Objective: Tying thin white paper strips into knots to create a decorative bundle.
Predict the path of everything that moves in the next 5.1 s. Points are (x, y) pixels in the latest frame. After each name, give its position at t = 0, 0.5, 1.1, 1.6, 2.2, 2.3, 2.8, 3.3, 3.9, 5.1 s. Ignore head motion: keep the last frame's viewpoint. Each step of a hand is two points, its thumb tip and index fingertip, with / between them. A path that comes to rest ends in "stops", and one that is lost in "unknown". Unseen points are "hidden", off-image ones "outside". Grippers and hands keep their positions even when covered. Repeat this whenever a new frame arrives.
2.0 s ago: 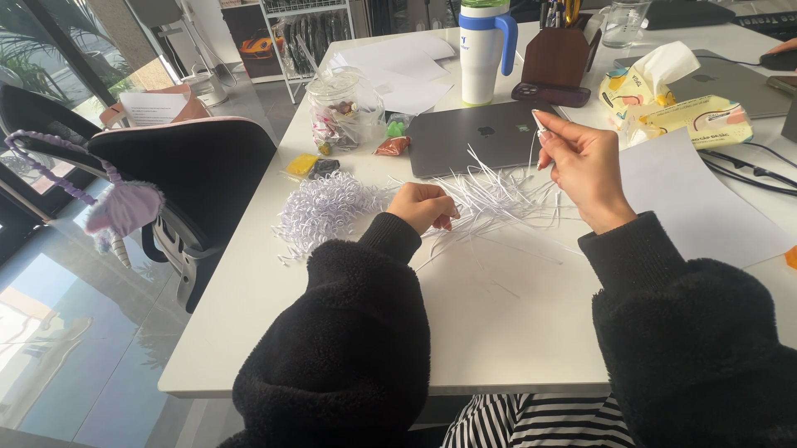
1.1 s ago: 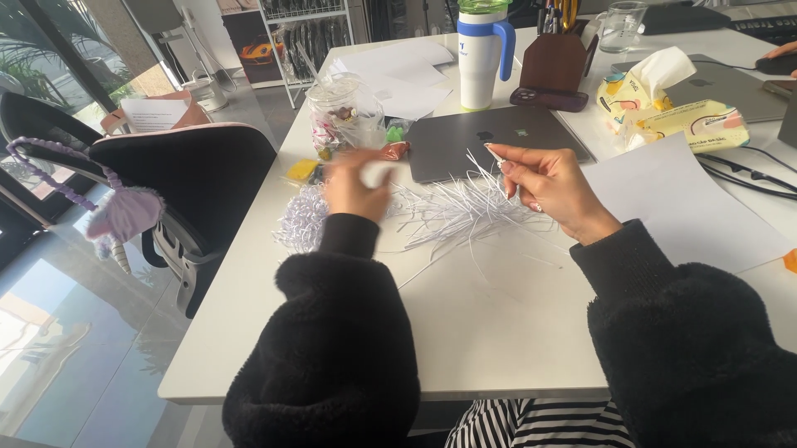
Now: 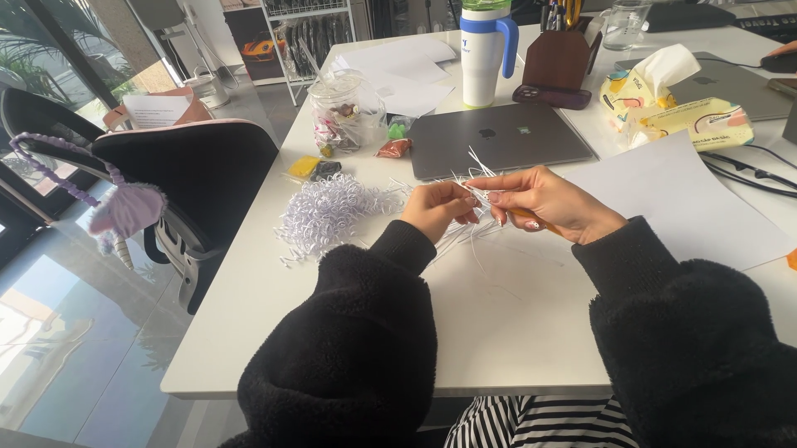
orange craft tool with white tip: (519, 213) (517, 163) (518, 218) (524, 223) (533, 201) (533, 198) (514, 214) (569, 181) (511, 225) (562, 149)
thin white paper strip: (471, 199) (477, 212) (456, 186) (433, 188) hidden hidden hidden hidden hidden hidden
thin white paper strip: hidden hidden hidden hidden (473, 228) (464, 209) (462, 190) (469, 198) (475, 191) (434, 191)
left hand: (474, 202)/(481, 203) (470, 207)/(474, 206) (462, 201)/(455, 162) (422, 180)/(429, 177) (465, 224)/(462, 224) (457, 205)/(460, 206) (454, 183)/(455, 188) (466, 194)/(465, 199) (473, 184)/(465, 180) (424, 189)/(425, 192)
right hand: (494, 199)/(471, 182) (514, 160)/(502, 134) (484, 187)/(460, 184) (483, 194)/(465, 205) (507, 169)/(486, 166) (509, 166)/(487, 164) (483, 190)/(461, 175) (564, 135)/(566, 109) (470, 205)/(452, 194) (562, 147)/(568, 128)

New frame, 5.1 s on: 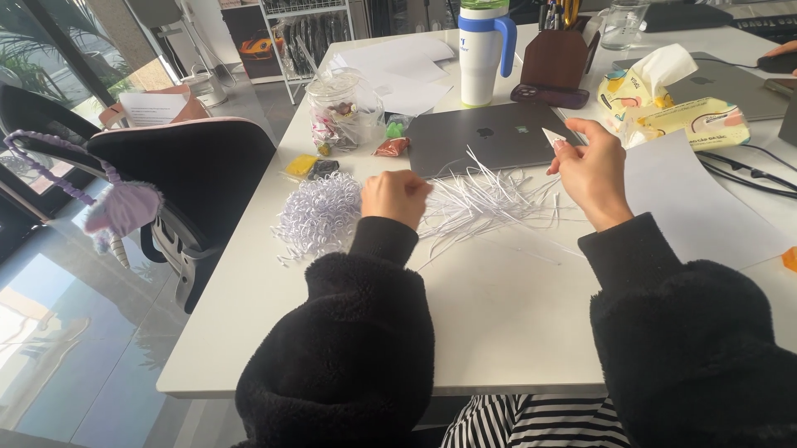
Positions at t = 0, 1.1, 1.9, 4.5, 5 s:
orange craft tool with white tip: (560, 147) (491, 202) (490, 204) (508, 171) (502, 171)
left hand: (422, 187)/(424, 189) (442, 187)/(457, 164) (456, 195)/(464, 194) (509, 42)/(512, 13) unknown
right hand: (560, 145)/(566, 126) (485, 188)/(464, 180) (482, 189)/(463, 180) (506, 163)/(492, 145) (503, 163)/(489, 146)

